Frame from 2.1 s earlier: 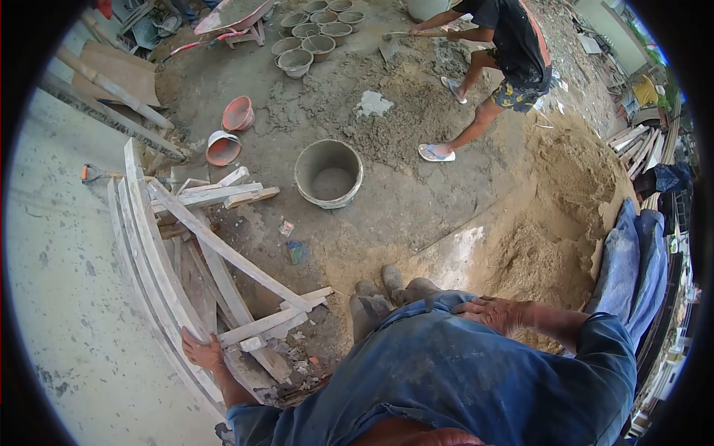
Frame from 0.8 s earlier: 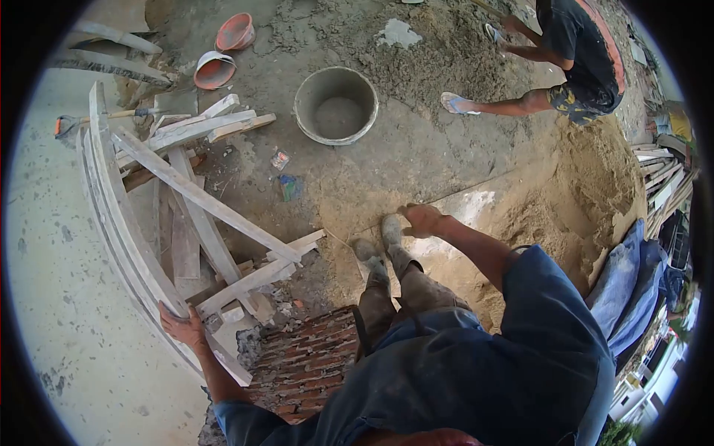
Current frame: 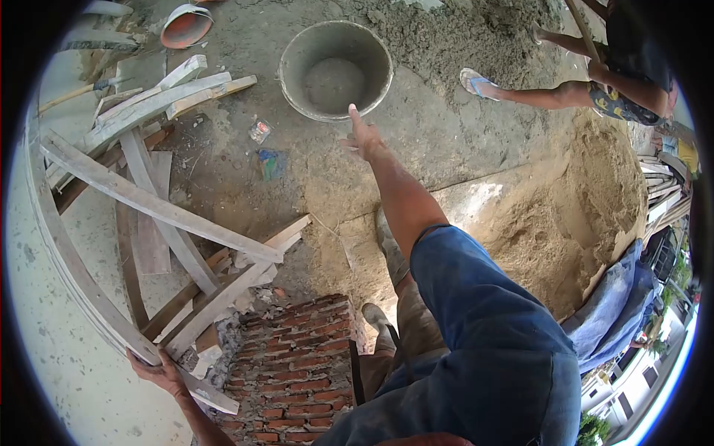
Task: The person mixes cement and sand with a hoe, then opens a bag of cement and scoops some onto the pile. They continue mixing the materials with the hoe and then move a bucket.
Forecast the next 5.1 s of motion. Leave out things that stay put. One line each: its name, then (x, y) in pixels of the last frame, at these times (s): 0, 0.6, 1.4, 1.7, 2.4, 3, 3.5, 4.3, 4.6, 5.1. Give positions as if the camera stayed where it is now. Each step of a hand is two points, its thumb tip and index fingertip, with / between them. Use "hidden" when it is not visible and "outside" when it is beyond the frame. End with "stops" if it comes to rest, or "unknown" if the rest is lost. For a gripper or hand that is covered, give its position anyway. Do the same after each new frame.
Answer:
large cement-stained white bucket: (336, 71) (357, 86) (496, 164) (496, 163) (502, 174) stops
right hand: (351, 106)/(360, 124) (380, 122)/(380, 126) (488, 179)/(482, 175) (471, 181)/(463, 180) (493, 252)/(494, 247) (495, 270)/(494, 265) (491, 265)/(493, 254) (490, 259)/(492, 247) stops

